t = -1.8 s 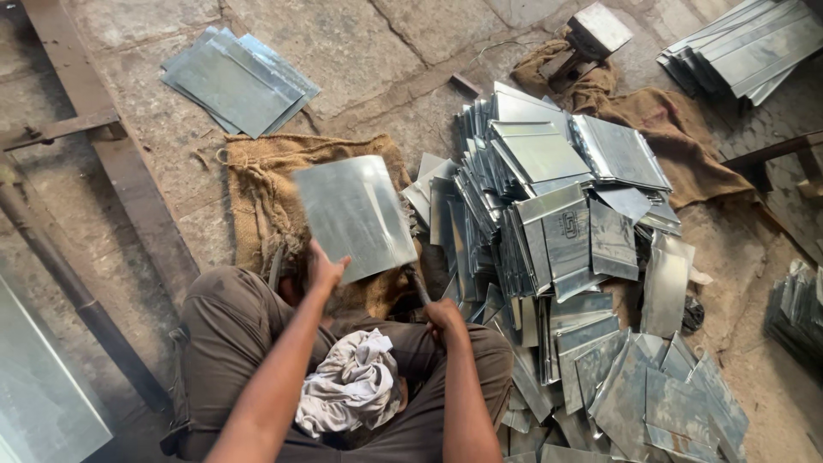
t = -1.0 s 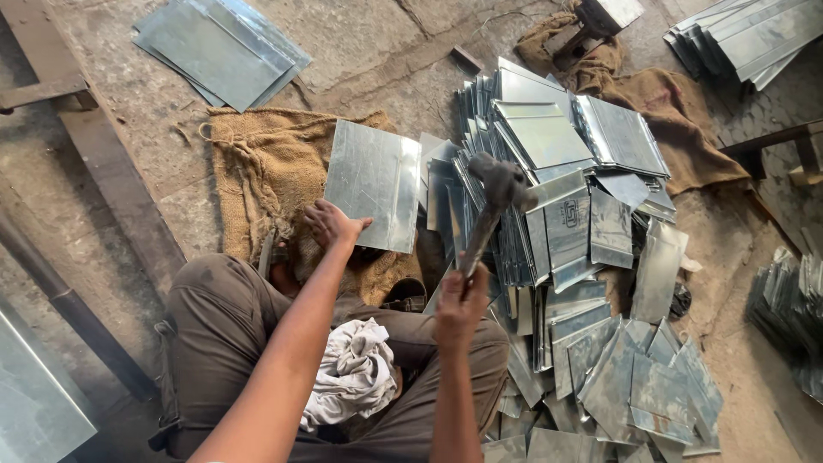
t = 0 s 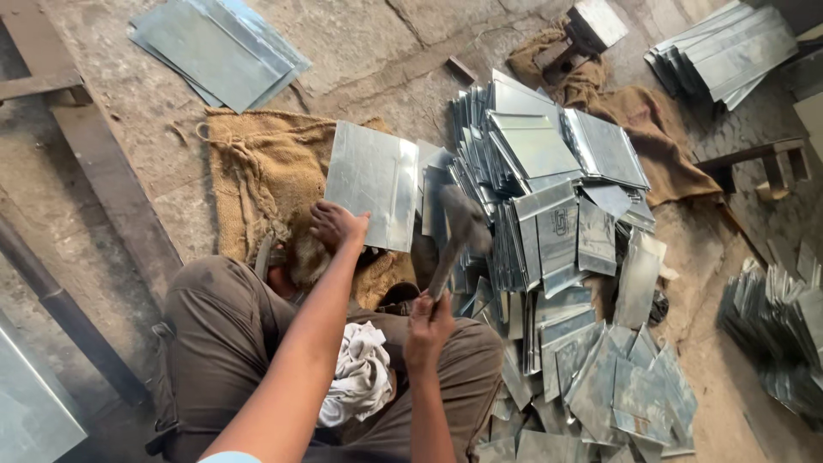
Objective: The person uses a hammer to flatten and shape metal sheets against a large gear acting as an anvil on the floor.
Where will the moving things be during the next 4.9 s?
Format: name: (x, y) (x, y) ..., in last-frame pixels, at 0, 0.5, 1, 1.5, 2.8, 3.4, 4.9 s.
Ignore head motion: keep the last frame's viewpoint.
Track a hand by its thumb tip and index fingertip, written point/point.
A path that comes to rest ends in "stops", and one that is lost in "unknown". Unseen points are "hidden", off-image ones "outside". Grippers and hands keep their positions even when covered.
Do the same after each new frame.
metal hammer: (451, 251) (437, 260) (417, 265) (443, 266) (418, 266) (431, 250) (441, 239)
plain galvanized metal sheet: (372, 186) (370, 183) (376, 182) (369, 235) (360, 258) (366, 261) (356, 253)
left hand: (367, 211)/(317, 201) (365, 209)/(321, 203) (368, 207)/(322, 203) (355, 269)/(310, 244) (342, 275)/(306, 263) (341, 280)/(305, 263) (330, 272)/(297, 260)
right hand: (421, 292)/(416, 301) (414, 300)/(407, 308) (402, 302)/(400, 311) (437, 300)/(429, 318) (407, 288)/(403, 301) (417, 286)/(409, 291) (440, 285)/(430, 283)

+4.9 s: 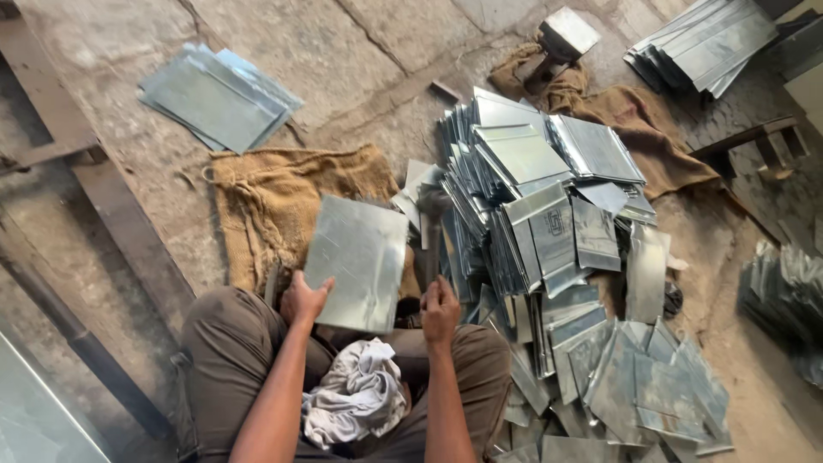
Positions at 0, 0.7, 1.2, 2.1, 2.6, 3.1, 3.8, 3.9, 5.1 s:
metal hammer: (431, 238) (460, 245) (425, 241) (411, 250) (425, 247) (422, 253) (418, 276) (428, 268) (436, 239)
plain galvanized metal sheet: (356, 264) (353, 238) (354, 222) (354, 212) (356, 208) (351, 196) (348, 202) (347, 203) (349, 247)
left hand: (334, 283)/(302, 276) (336, 262)/(308, 265) (340, 244)/(310, 242) (338, 232)/(313, 237) (339, 222)/(312, 226) (330, 212)/(302, 217) (329, 217)/(303, 222) (329, 226)/(302, 225) (329, 265)/(300, 265)
right hand: (434, 281)/(426, 280) (450, 281)/(440, 284) (426, 277)/(430, 271) (409, 287)/(409, 285) (423, 291)/(421, 284) (420, 296)/(413, 295) (419, 313)/(416, 310) (427, 304)/(423, 299) (429, 285)/(426, 278)

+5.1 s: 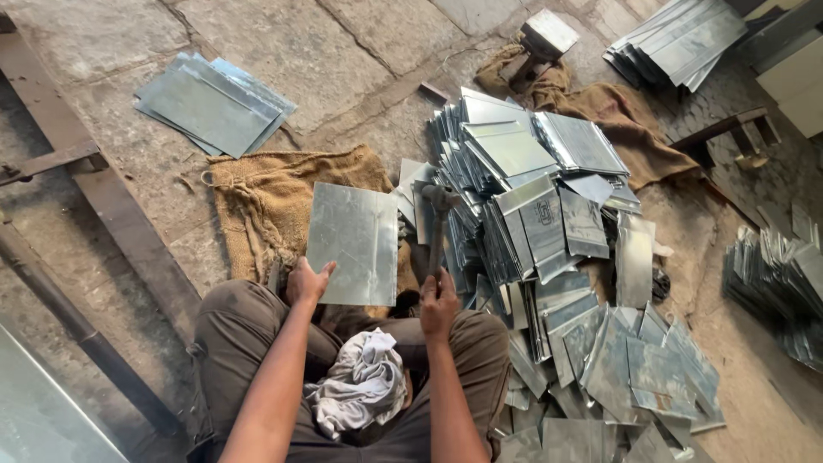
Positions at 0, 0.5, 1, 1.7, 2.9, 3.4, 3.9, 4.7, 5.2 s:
metal hammer: (436, 231) (433, 229) (424, 243) (431, 286) (392, 284) (382, 282) (397, 284) (402, 298) (400, 302)
plain galvanized metal sheet: (352, 244) (354, 245) (354, 247) (247, 92) (213, 106) stops
ridged metal sheet with black logo: (535, 228) (535, 228) (535, 228) (535, 228) (535, 228) (526, 218) (531, 253) (508, 255) (381, 236)
left hand: (334, 264)/(306, 266) (336, 266)/(304, 261) (333, 266)/(303, 263) (249, 163)/(235, 180) (525, 287)/(520, 245) (536, 269)/(533, 232) (509, 296)/(504, 260) (497, 231)/(485, 233) (342, 248)/(347, 245)
right hand: (431, 276)/(428, 270) (420, 276)/(420, 271) (419, 285)/(425, 274) (428, 300)/(421, 306) (384, 315)/(390, 320) (398, 316)/(404, 321) (392, 314)/(398, 318) (391, 309)/(398, 311) (390, 316)/(406, 317)

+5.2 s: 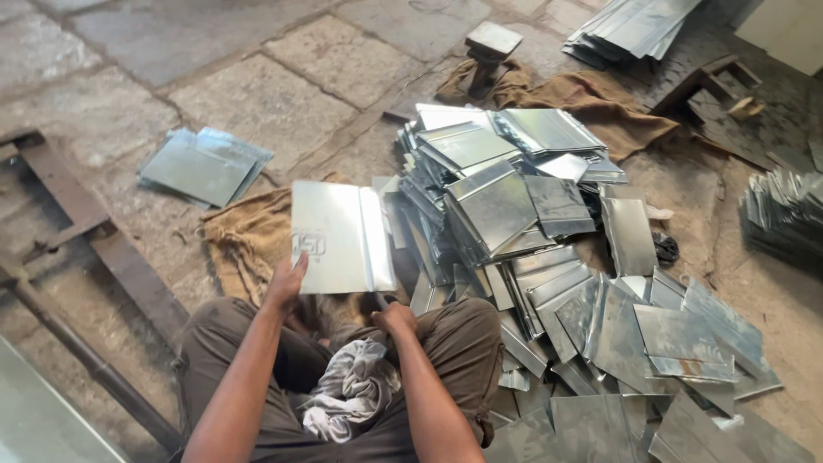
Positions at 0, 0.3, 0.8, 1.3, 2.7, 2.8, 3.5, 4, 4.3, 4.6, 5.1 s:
metal hammer: (381, 300) (387, 293) (389, 276) (399, 267) (378, 244) (381, 233) (388, 254) (518, 176) (389, 235) (486, 119) (399, 226)
ridged metal sheet with black logo: (341, 238) (333, 261) (340, 263) (324, 237) (330, 267) (333, 266) (334, 272) stops
left hand: (307, 254)/(316, 253) (312, 273)/(312, 279) (322, 271)/(300, 275) (297, 245)/(274, 246) (311, 274)/(295, 282) (312, 274)/(297, 281) (315, 279)/(293, 283) (317, 280)/(296, 283) (312, 281)/(293, 286) (315, 282)/(296, 290) (314, 281)/(291, 284)
right hand: (371, 313)/(391, 313) (382, 305)/(396, 315) (381, 282)/(385, 300) (394, 277)/(399, 287) (381, 267)/(390, 280) (386, 264)/(387, 281) (384, 273)/(387, 274) (452, 189)/(439, 180) (392, 261)/(394, 283) (425, 182)/(423, 187) (405, 253)/(405, 271)

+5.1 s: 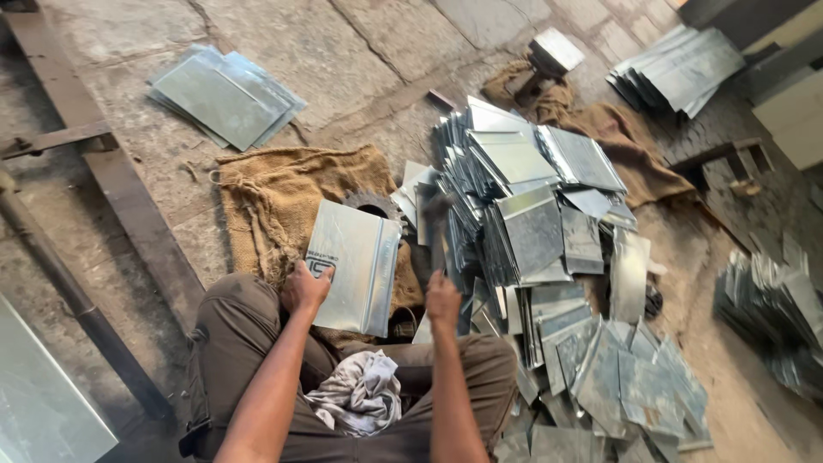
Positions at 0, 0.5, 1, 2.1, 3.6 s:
metal hammer: (437, 237) (498, 234) (679, 246) (423, 254) (422, 249)
ridged metal sheet with black logo: (352, 268) (355, 258) (354, 253) (354, 243) (359, 226)
left hand: (332, 269)/(304, 265) (334, 264)/(306, 260) (334, 255)/(313, 260) (333, 248)/(314, 249) (343, 229)/(318, 232)
right hand: (439, 268)/(430, 284) (462, 270)/(450, 271) (575, 269)/(548, 263) (416, 285)/(413, 291) (417, 270)/(429, 266)

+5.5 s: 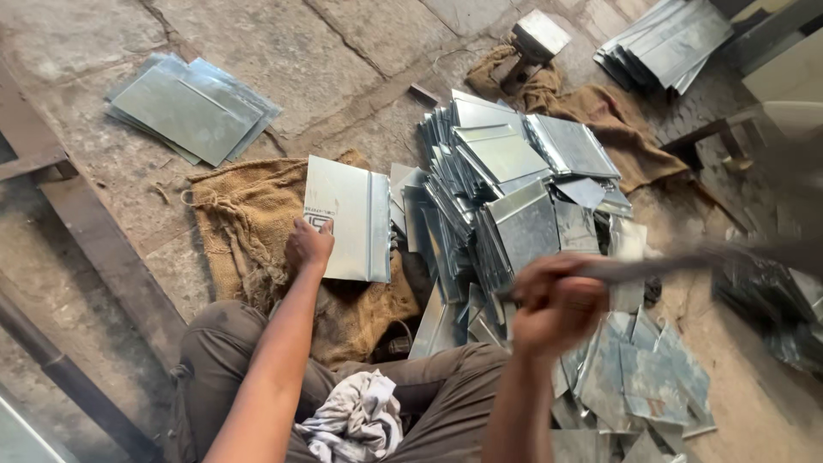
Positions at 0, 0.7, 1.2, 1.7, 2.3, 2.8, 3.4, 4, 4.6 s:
metal hammer: (688, 261) (681, 274) (415, 263) (537, 289) (650, 321) (519, 255) (416, 270) (450, 252) (440, 257)
ridged metal sheet with black logo: (347, 219) (347, 212) (346, 214) (341, 204) stops
left hand: (329, 227)/(305, 232) (330, 219)/(304, 224) (325, 212)/(304, 219) (323, 211)/(305, 219) (320, 210)/(298, 219) (321, 209)/(301, 220) (319, 207)/(295, 216) (319, 211)/(299, 222) (319, 211)/(298, 222)
right hand: (564, 287)/(560, 274) (580, 298)/(560, 288) (417, 296)/(411, 295) (463, 298)/(459, 285) (557, 303)/(538, 282) (470, 301)/(465, 303) (419, 314)/(410, 321) (434, 302)/(427, 300) (423, 305)/(440, 279)

